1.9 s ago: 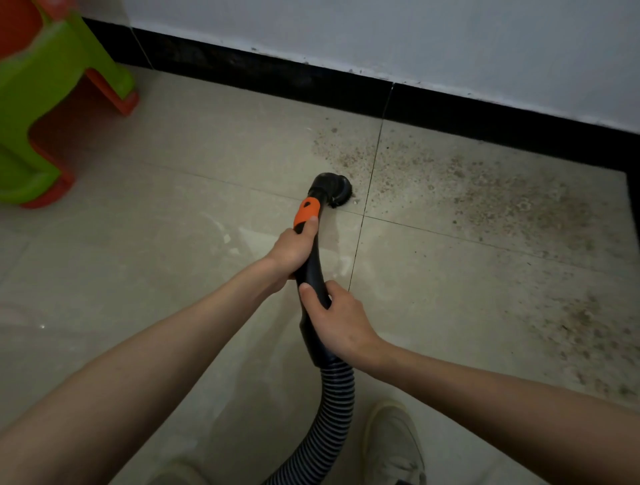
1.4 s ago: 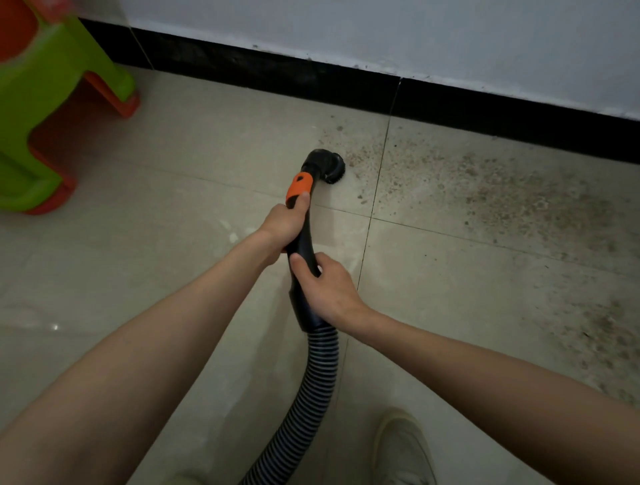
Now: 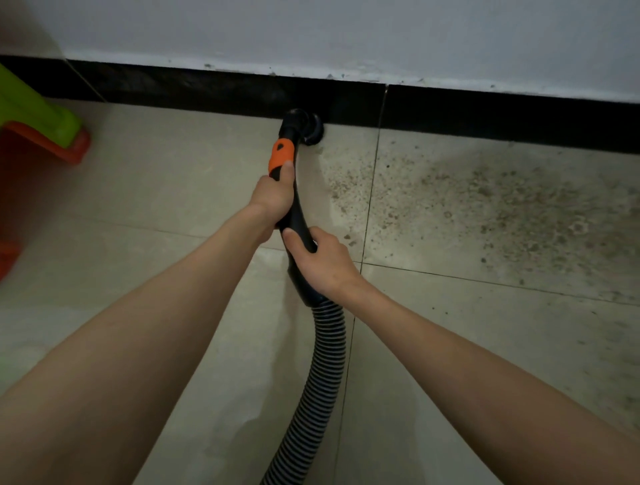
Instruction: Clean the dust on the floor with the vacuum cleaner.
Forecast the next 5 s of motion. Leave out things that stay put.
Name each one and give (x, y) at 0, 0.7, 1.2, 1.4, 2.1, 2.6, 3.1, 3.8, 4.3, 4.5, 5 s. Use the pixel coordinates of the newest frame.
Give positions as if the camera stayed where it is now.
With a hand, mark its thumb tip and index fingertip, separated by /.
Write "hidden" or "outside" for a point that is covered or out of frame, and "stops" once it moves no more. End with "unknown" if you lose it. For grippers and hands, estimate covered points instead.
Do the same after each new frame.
black and orange vacuum wand with hose: (295, 220) (331, 215) (274, 213) (267, 230) (322, 243) (262, 245) (298, 271) (275, 261) (288, 306) (304, 307) (291, 304)
left hand: (287, 159)/(286, 187) (336, 158)/(331, 188) (268, 155)/(269, 184) (262, 171)/(266, 198) (327, 180)/(325, 211) (254, 184)/(258, 211) (296, 204)/(297, 236) (275, 199)/(274, 227) (289, 236)/(288, 265) (308, 235)/(305, 263) (294, 232)/(293, 262)
right hand: (282, 226)/(291, 247) (319, 220)/(324, 244) (257, 221)/(271, 251) (250, 244)/(262, 269) (315, 249)/(309, 263) (255, 253)/(258, 275) (289, 282)/(293, 315) (261, 277)/(266, 307) (275, 324)/(280, 359) (291, 323)/(291, 356) (277, 322)/(279, 355)

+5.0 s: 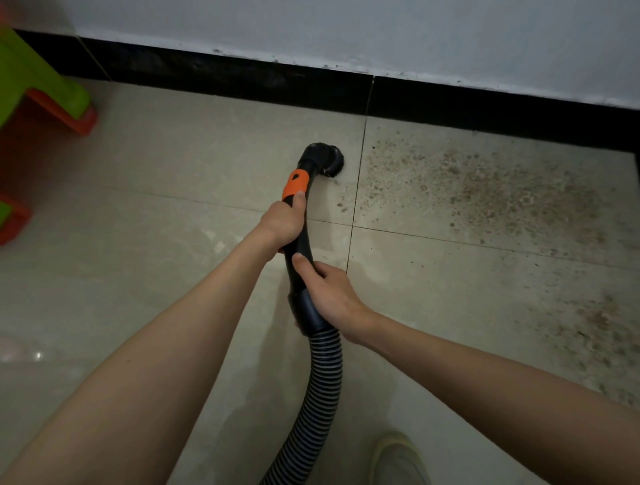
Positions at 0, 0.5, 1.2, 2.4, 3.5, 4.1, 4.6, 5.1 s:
black and orange vacuum wand with hose: (298, 246) (294, 271) (255, 269) (270, 379) (305, 347) (429, 226) (366, 257) (368, 312)
left hand: (300, 189)/(296, 218) (300, 209)/(293, 237) (272, 211)/(266, 243) (286, 299)/(269, 317) (321, 251)/(309, 287) (427, 82)/(419, 129) (349, 196)/(363, 222) (350, 255)/(363, 276)
right hand: (290, 253)/(290, 282) (288, 278)/(284, 308) (237, 274)/(230, 307) (259, 400)/(246, 437) (304, 384)/(276, 427) (450, 294)/(431, 299) (391, 289)/(383, 319) (368, 340)/(372, 344)

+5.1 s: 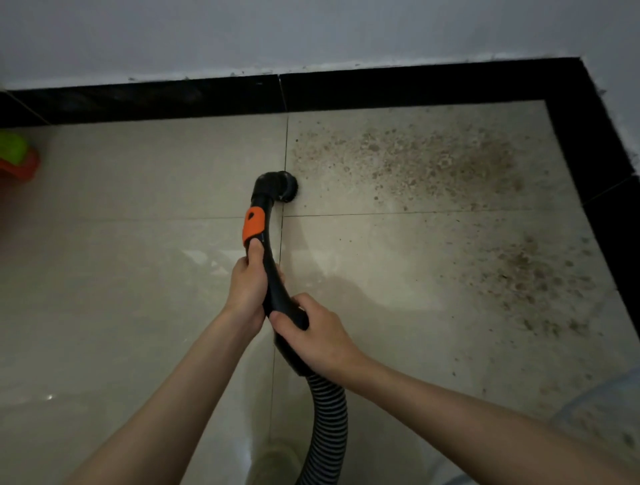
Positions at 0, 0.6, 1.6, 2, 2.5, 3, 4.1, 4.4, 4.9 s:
black and orange vacuum wand with hose: (275, 288) (307, 333) (340, 377) (342, 396) (339, 410) (292, 327) (275, 195) (289, 194) (333, 194)
left hand: (256, 240)/(272, 257) (286, 272)/(295, 290) (326, 310)/(331, 327) (328, 324)/(330, 338) (321, 338)/(317, 350) (277, 257)/(290, 279) (266, 147)/(281, 164) (278, 143)/(292, 165) (333, 137)/(333, 159)
right hand: (270, 311)/(279, 316) (299, 351)/(306, 366) (330, 395)/(340, 432) (332, 414)/(336, 453) (332, 437)/outside (270, 369)/(291, 369) (263, 221)/(280, 222) (277, 216)/(295, 219) (322, 207)/(330, 222)

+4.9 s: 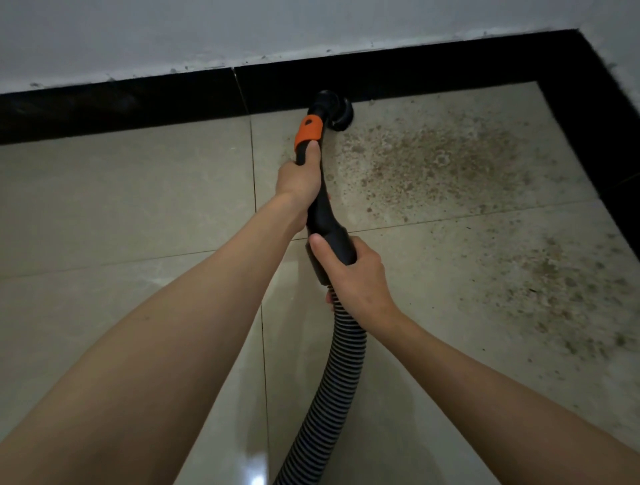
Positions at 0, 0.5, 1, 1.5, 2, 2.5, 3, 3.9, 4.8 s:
black and orange vacuum wand with hose: (321, 214) (269, 216) (296, 229) (337, 226) (281, 230) (293, 256) (350, 251) (278, 281) (347, 241)
left hand: (313, 141)/(314, 168) (244, 149)/(252, 177) (270, 160)/(276, 186) (324, 153)/(325, 182) (252, 162)/(258, 191) (266, 188)/(272, 214) (335, 178)/(335, 207) (251, 207)/(255, 233) (337, 164)/(331, 193)
right hand: (311, 235)/(322, 252) (262, 241)/(281, 254) (289, 258)/(306, 270) (329, 250)/(343, 266) (282, 253)/(298, 274) (297, 287)/(316, 303) (350, 278)/(363, 303) (281, 318)/(301, 335) (351, 262)/(355, 296)

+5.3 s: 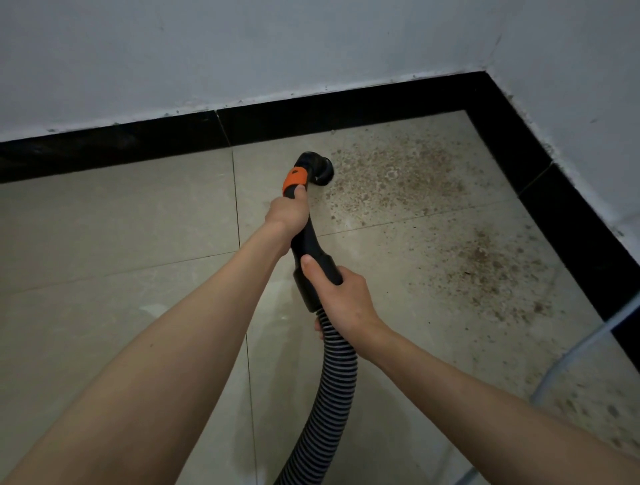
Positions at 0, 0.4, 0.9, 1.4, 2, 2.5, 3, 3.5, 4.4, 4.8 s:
black and orange vacuum wand with hose: (305, 243) (291, 251) (244, 282) (277, 293) (326, 269) (317, 271) (298, 305) (346, 306) (287, 314) (345, 339)
left hand: (300, 185)/(299, 208) (280, 195)/(282, 216) (223, 224)/(229, 247) (258, 230)/(261, 254) (311, 209)/(314, 234) (292, 212)/(295, 236) (265, 247)/(270, 263) (329, 240)/(331, 263) (257, 256)/(252, 274) (324, 273)/(326, 291)
right hand: (303, 255)/(311, 282) (290, 268)/(302, 293) (243, 303)/(262, 320) (274, 316)/(290, 336) (327, 287)/(340, 314) (323, 288)/(336, 316) (313, 327)/(326, 348) (355, 337)/(359, 356) (295, 339)/(303, 350) (348, 366)/(356, 387)

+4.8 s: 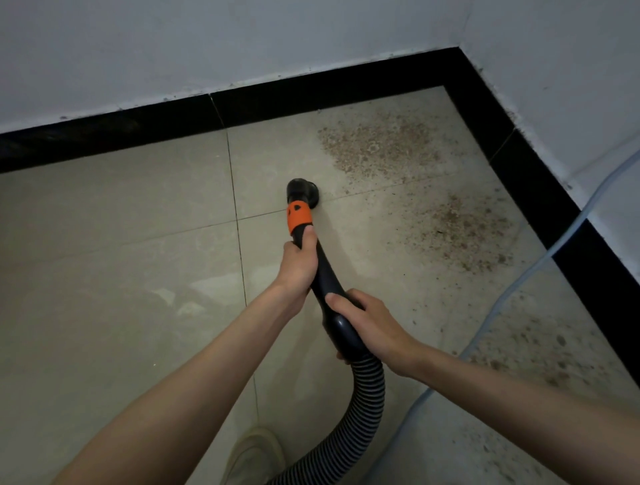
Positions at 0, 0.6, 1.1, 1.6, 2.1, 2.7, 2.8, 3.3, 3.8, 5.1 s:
black and orange vacuum wand with hose: (325, 280) (340, 258) (321, 224) (301, 189) (308, 183) (328, 180) (333, 177) (344, 168) (318, 180) (361, 172)
left hand: (307, 228)/(311, 246) (337, 207)/(341, 230) (318, 176)/(315, 196) (292, 147)/(290, 164) (298, 138)/(293, 153) (327, 134)/(321, 149) (333, 130)/(327, 146) (352, 124)/(343, 141) (305, 137)/(304, 156) (360, 128)/(357, 148)
right hand: (324, 296)/(332, 314) (334, 270)/(339, 291) (315, 229)/(320, 246) (296, 190)/(303, 207) (303, 182)/(306, 196) (322, 182)/(322, 193) (327, 178)/(329, 190) (339, 172)/(339, 183) (316, 183)/(319, 195) (359, 172)/(361, 191)

